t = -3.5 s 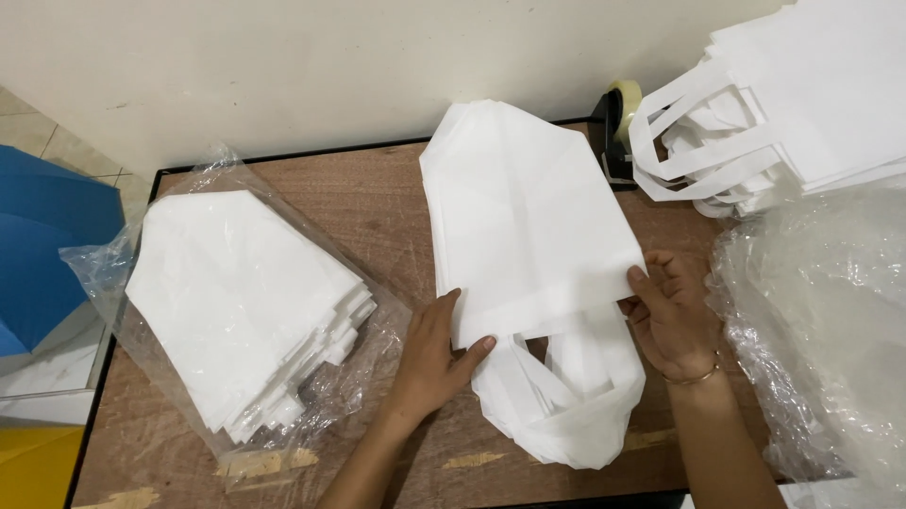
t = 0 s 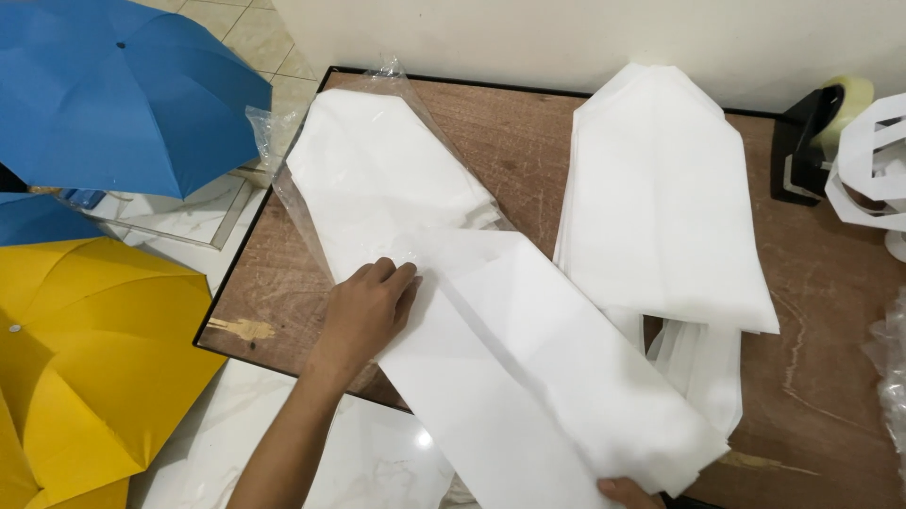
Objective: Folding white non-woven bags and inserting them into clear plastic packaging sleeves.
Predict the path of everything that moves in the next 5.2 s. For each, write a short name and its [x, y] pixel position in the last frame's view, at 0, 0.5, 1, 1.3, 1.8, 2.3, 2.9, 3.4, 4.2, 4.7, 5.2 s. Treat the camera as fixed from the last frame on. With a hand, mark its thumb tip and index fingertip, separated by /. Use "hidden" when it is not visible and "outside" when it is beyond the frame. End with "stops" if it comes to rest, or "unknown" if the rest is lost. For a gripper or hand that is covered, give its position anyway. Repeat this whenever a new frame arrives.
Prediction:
white non-woven bag: hidden [444, 287] [389, 190] [380, 187] stops
left hand: [408, 285]/[409, 279] [418, 294]/[413, 292] [404, 296]/[413, 284] [396, 295]/[406, 283] [402, 308]/[408, 298] [402, 326]/[408, 313] [407, 326]/[412, 319] [401, 327]/[406, 317] [405, 324]/[408, 315] [548, 334]/[543, 306] [623, 284]/[594, 242]

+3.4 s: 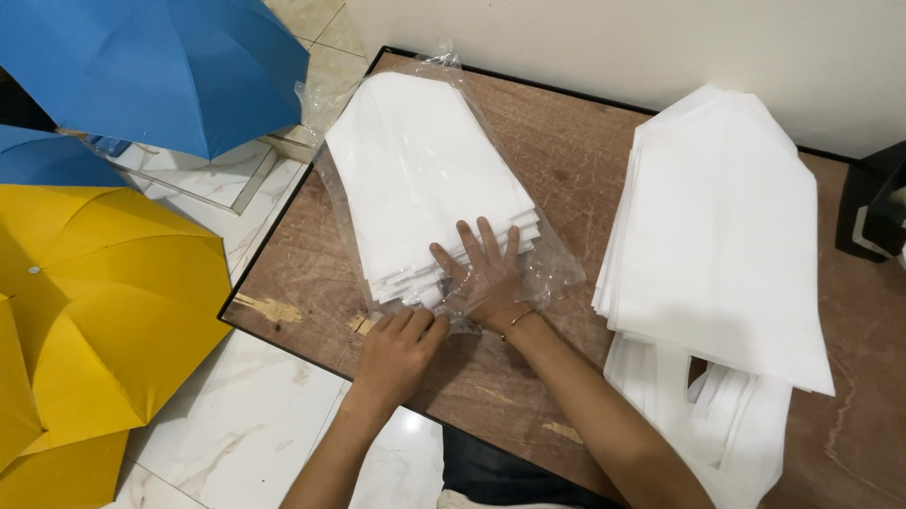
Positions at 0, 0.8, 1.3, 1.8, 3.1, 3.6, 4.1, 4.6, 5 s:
white non-woven bag: [718, 240] [718, 240] [718, 240] [718, 243] [705, 256] [702, 263] [706, 265] [714, 246] [741, 222]
left hand: [439, 334]/[445, 324] [444, 331]/[448, 322] [609, 373]/[607, 342] [685, 325]/[655, 274] [638, 386]/[629, 296] [616, 348]/[637, 295] [645, 354]/[652, 321] [664, 329]/[679, 318] [698, 267]/[755, 276]
right hand: [445, 301]/[433, 247] [459, 290]/[445, 244] [561, 392]/[549, 366] [802, 329]/[827, 324] [780, 381]/[826, 341] [817, 380]/[842, 345] [836, 374]/[858, 337] outside/[871, 329] [853, 380]/outside

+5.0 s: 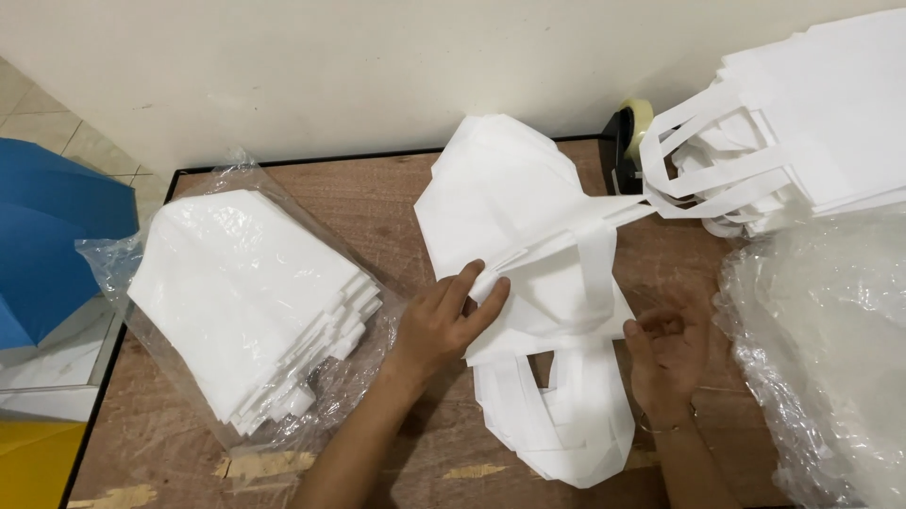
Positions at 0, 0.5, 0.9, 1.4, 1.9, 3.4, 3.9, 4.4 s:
white non-woven bag: [510, 226] [483, 193] [492, 263] [513, 280] [545, 300] hidden [410, 438] [298, 391]
left hand: [462, 288]/[501, 281] [495, 304]/[464, 265] [560, 439]/[516, 362] [516, 396]/[489, 352] [579, 444]/[569, 392] [270, 392]/[299, 348] [271, 398]/[307, 359] [275, 406]/[303, 365]
right hand: [627, 324]/[666, 296] [562, 378]/[527, 335] [591, 354]/[588, 317] [610, 412]/[610, 387] [605, 409]/[612, 395] unknown

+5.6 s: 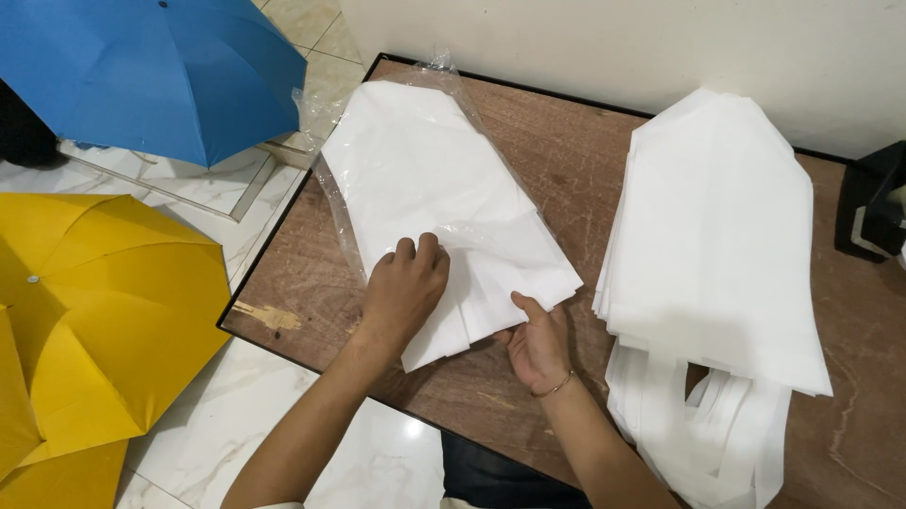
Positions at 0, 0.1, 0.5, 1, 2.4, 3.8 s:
white non-woven bag: [460, 240] [459, 242] [436, 197] [422, 187] stops
clear plastic sleeve of white bags: [418, 187] [417, 189] [432, 198] stops
left hand: [421, 272]/[431, 258] [423, 268]/[435, 255] [455, 311]/[459, 299] [479, 314]/[481, 301] [439, 320]/[450, 308] [319, 277]/[308, 257]
right hand: [511, 288]/[518, 279] [510, 287]/[518, 280] [484, 246]/[505, 232] [456, 223]/[469, 219] [442, 291]/[429, 266] [527, 309]/[500, 308]

